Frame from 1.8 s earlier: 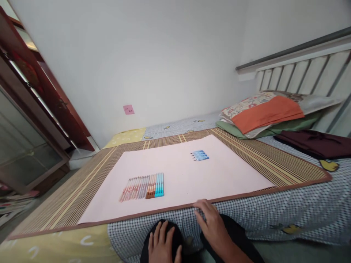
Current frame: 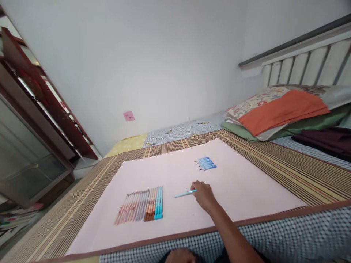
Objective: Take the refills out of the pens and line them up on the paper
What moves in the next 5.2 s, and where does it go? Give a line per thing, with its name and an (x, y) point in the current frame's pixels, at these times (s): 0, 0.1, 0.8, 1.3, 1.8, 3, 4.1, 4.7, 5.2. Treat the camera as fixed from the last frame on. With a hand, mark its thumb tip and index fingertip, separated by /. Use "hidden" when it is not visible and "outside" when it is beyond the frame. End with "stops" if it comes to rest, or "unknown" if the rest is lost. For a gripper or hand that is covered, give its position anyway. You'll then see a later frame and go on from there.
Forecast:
turquoise pen (barrel with knob end): (186, 193) (188, 185) (197, 171) (196, 172) (198, 171) (200, 172) (202, 171) (187, 181) (183, 182)
light blue pen front section: hidden hidden hidden hidden hidden hidden (187, 179) (177, 175) (175, 174)
thin pen refill with dark tip: hidden hidden hidden hidden hidden hidden (194, 175) (181, 170) (181, 170)
right hand: (196, 191)/(191, 192) (195, 187)/(191, 187) (196, 170)/(196, 174) (194, 171)/(194, 176) (193, 172)/(193, 176) (194, 172)/(194, 177) (200, 170)/(202, 173) (183, 181)/(183, 186) (175, 187)/(183, 196)

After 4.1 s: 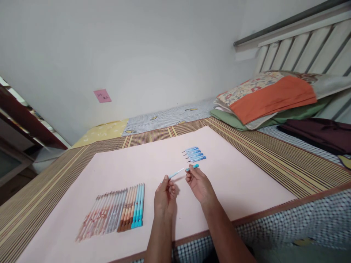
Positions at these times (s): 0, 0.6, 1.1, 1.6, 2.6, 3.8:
turquoise pen (barrel with knob end): (192, 168) (174, 182) (169, 184) (168, 189) (177, 195) (181, 197)
light blue pen front section: (173, 176) (161, 173) (159, 173) (156, 174) (169, 176) (171, 177)
thin pen refill with dark tip: (181, 170) (166, 166) (166, 167) (162, 168) (181, 171) (178, 176)
left hand: (167, 176)/(169, 179) (156, 172)/(160, 178) (154, 172)/(155, 184) (152, 172)/(154, 180) (168, 174)/(167, 179) (174, 175)/(173, 180)
right hand: (189, 166)/(190, 168) (168, 180)/(168, 184) (158, 188)/(167, 197) (161, 196)/(168, 204) (188, 164)/(187, 166) (181, 178)/(176, 178)

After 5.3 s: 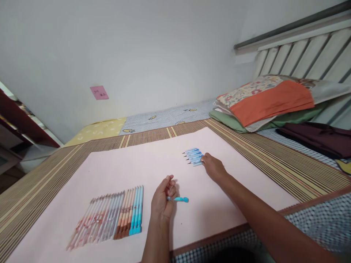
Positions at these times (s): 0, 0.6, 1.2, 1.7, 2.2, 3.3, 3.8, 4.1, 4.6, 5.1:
thin pen refill with dark tip: hidden hidden (208, 156) (197, 172) (197, 168) (194, 168) (194, 168) (194, 167) stops
right hand: (203, 162)/(202, 164) (203, 162)/(202, 164) (206, 147)/(205, 157) (201, 165)/(202, 166) (205, 165)/(203, 169) (191, 177)/(186, 172) (183, 179)/(187, 171) (183, 179)/(187, 172) (184, 178)/(188, 170) (199, 174)/(200, 171)

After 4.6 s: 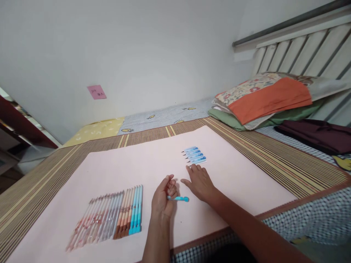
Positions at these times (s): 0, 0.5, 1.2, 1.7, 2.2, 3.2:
turquoise pen (barrel with knob end): (180, 198) (180, 199) (179, 197) (200, 175) (202, 165) (200, 165)
left hand: (171, 174)/(172, 176) (171, 175)/(173, 176) (163, 172)/(169, 175) (163, 174)/(169, 173) stops
right hand: (183, 177)/(187, 169) (199, 173)/(200, 169) (181, 199)/(180, 198) (204, 176)/(201, 177) (206, 164)/(203, 165) (206, 161)/(203, 165)

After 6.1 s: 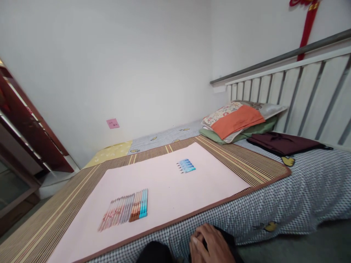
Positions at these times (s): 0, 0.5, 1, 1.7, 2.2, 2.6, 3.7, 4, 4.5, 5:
turquoise pen (barrel with knob end): (146, 202) (146, 202) (146, 202) (146, 202) (146, 202) (146, 202) (154, 203) (168, 212) (180, 219) (187, 221)
right hand: (195, 237)/(197, 239) (196, 237)/(198, 240) (198, 237)/(197, 232) (199, 237)/(199, 233) (200, 237)/(199, 233) (199, 237)/(199, 234) (200, 236)/(199, 233) (196, 233)/(194, 231) (180, 227)/(180, 227) (190, 222)/(189, 219)

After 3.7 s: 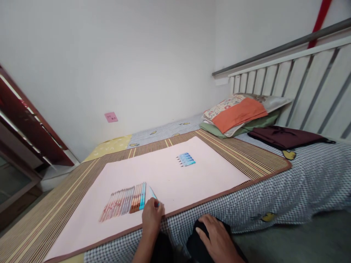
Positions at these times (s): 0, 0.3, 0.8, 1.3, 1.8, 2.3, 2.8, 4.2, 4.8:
turquoise pen (barrel with knob end): (154, 195) (168, 204) (180, 211) (187, 214) (175, 186) (178, 163) (180, 164) (180, 165) (169, 176)
left hand: (160, 202)/(159, 205) (173, 208)/(171, 213) (187, 232)/(186, 236) (166, 212)/(168, 210) (165, 193)/(162, 190) (171, 168)/(170, 168) (171, 166)/(172, 169) (163, 171)/(164, 173) (164, 167)/(168, 174)
right hand: (199, 226)/(198, 223) (195, 223)/(193, 222) (180, 218)/(179, 218) (190, 214)/(189, 210) (175, 182)/(173, 184) (177, 161)/(177, 165) (177, 163)/(178, 170) (177, 166)/(177, 167) (166, 174)/(165, 183)

